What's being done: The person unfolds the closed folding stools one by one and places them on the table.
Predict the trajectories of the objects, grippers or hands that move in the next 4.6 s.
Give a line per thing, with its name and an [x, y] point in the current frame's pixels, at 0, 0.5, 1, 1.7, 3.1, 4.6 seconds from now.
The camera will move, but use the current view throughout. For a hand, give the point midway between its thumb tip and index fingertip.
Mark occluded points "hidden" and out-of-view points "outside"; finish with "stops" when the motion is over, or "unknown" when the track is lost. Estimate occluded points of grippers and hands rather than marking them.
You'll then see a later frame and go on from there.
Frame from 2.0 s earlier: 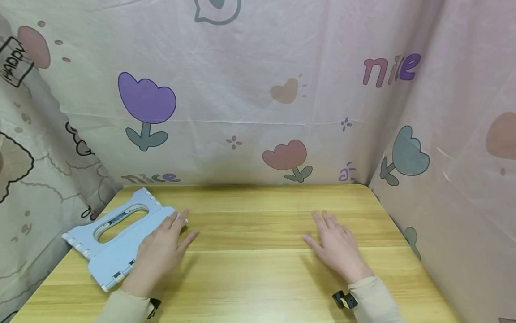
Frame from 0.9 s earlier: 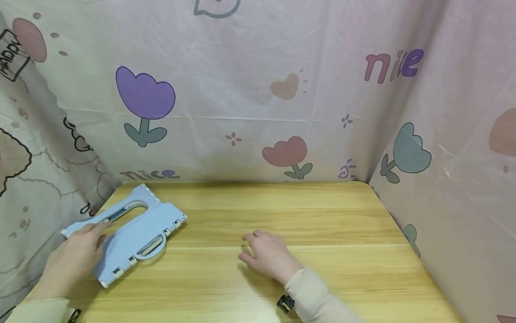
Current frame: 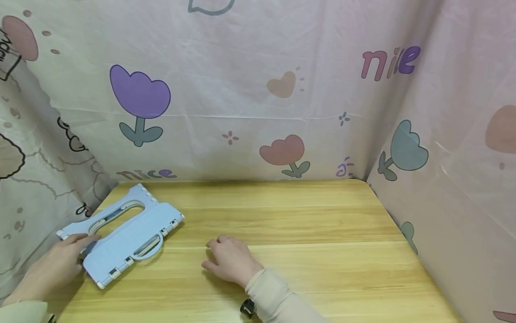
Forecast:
light blue folding stool: [123, 233] [122, 233] [130, 233] [151, 233] [196, 238] [245, 238]
left hand: [75, 252] [80, 252] [90, 252] [119, 254] [175, 261] [223, 267]
right hand: [199, 259] [197, 260] [195, 259] [202, 255] [238, 244] [286, 239]

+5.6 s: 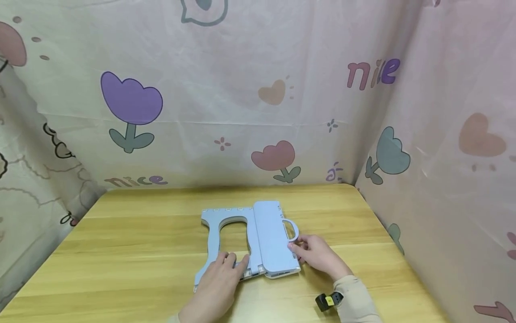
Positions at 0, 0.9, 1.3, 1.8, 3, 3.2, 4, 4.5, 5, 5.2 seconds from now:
light blue folding stool: [251, 240] [254, 238] [261, 233] [268, 227] [266, 229] [264, 229] [256, 230] stops
left hand: [232, 271] [238, 274] [247, 274] [252, 273] [256, 271] [258, 272] [257, 274] [255, 272] [252, 271] [252, 269]
right hand: [286, 249] [289, 240] [296, 228] [297, 216] [278, 210] [271, 210] [265, 226] [260, 260] [253, 279] [252, 281]

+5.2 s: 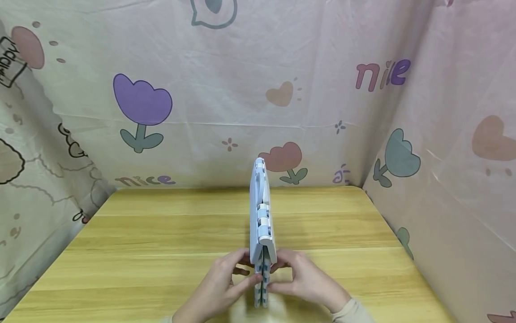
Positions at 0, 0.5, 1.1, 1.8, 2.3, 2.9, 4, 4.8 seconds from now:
left hand: [259, 270] [259, 270] [258, 272] [253, 273] [248, 272] [241, 270] [234, 268] [230, 268]
right hand: [258, 282] [254, 279] [257, 281] [262, 280] [268, 278] [275, 275] [284, 271] [287, 271]

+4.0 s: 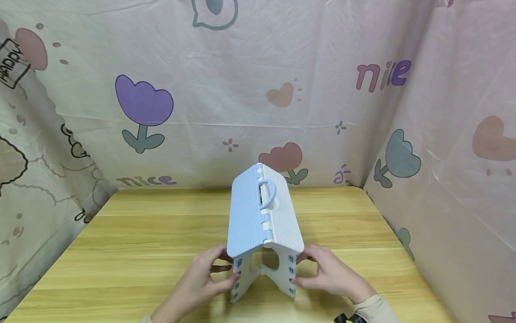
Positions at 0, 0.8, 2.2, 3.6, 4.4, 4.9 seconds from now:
left hand: [234, 268] [230, 267] [243, 206] [245, 211] stops
right hand: [285, 271] [287, 271] [275, 204] [270, 208] stops

